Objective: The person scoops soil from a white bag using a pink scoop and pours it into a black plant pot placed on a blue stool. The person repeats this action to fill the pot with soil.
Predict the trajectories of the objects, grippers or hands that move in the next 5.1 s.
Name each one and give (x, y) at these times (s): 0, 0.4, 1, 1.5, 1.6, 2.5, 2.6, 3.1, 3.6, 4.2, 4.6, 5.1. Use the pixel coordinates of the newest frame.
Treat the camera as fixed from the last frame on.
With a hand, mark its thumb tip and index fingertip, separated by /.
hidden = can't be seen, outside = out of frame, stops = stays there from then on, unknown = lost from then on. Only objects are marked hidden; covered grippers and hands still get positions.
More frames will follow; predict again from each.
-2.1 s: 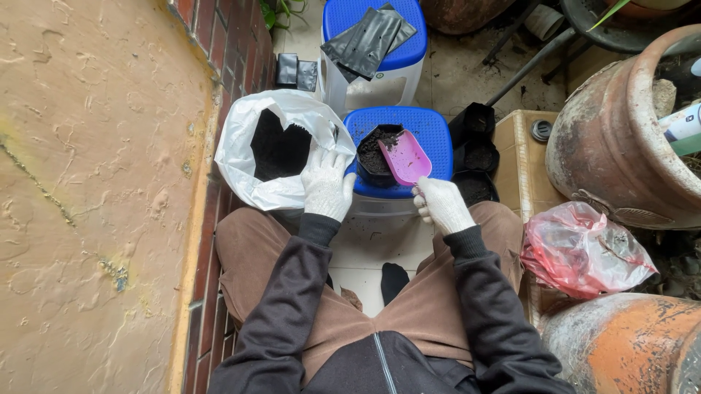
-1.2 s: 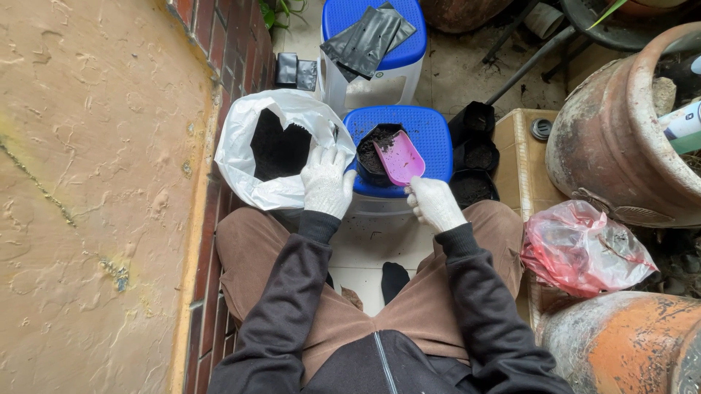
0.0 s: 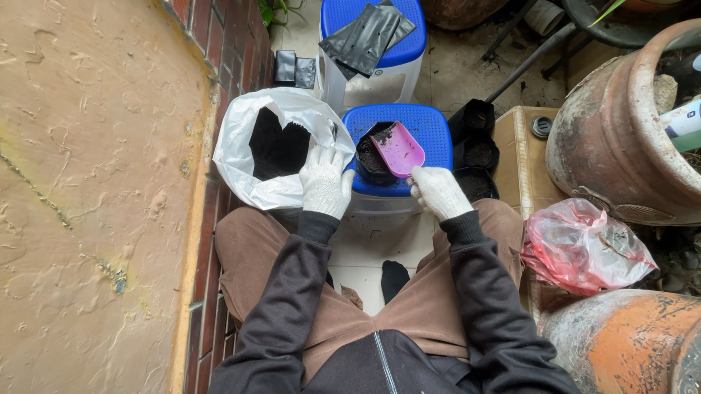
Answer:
pink plastic scoop: (400, 151) (395, 150) (395, 150) (393, 154) (395, 154) (390, 161) (392, 162) (389, 167) (389, 169) (401, 164) stops
right hand: (409, 173)/(407, 185) (401, 175)/(398, 187) (405, 173)/(401, 186) (403, 174)/(401, 188) (405, 172)/(405, 186) (401, 187)/(403, 204) (404, 183)/(407, 202) (410, 206)/(409, 204) (402, 184)/(411, 201) (411, 180)/(413, 198) (416, 179)/(414, 197) (419, 178)/(413, 197)

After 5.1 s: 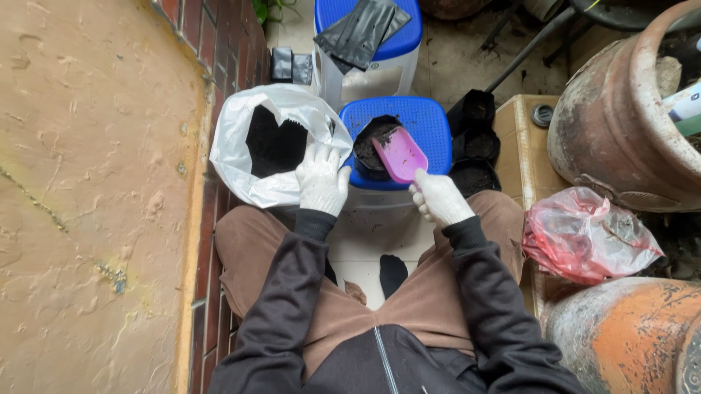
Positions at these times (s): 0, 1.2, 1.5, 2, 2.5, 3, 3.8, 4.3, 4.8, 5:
pink plastic scoop: (401, 154) (395, 145) (393, 149) (390, 143) (391, 143) (387, 151) (393, 160) (398, 158) (400, 157) (402, 153)
right hand: (417, 171)/(411, 190) (405, 162)/(400, 177) (402, 169)/(396, 184) (400, 166)/(396, 180) (403, 176)/(411, 177) (402, 169)/(409, 188) (407, 173)/(416, 195) (406, 179)/(411, 198) (408, 177)/(412, 196) (412, 172)/(412, 192)

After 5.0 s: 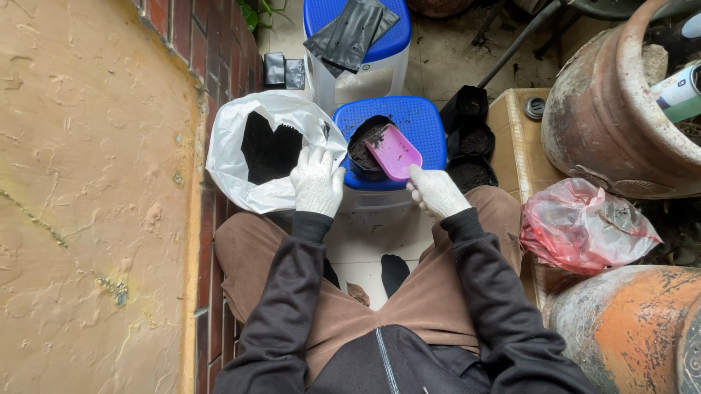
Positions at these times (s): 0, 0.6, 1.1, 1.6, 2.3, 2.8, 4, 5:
pink plastic scoop: (395, 153) (384, 161) (386, 162) (384, 158) (378, 157) (379, 155) (395, 150) (391, 157)
right hand: (406, 171)/(407, 191) (394, 180)/(402, 199) (396, 171)/(415, 191) (393, 164)/(416, 186) (395, 171)/(410, 189) (395, 171)/(406, 187) (408, 166)/(406, 182) (405, 175)/(400, 193)

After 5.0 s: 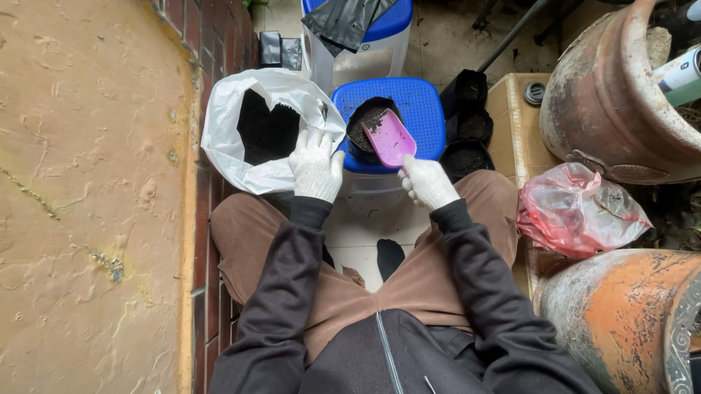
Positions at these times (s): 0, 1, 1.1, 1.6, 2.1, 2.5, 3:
right hand: (404, 158)/(398, 176) (398, 166)/(394, 180) (401, 165)/(398, 181) (401, 164)/(402, 182) (394, 158)/(395, 172) (386, 155)/(387, 168) (391, 160)/(392, 177)

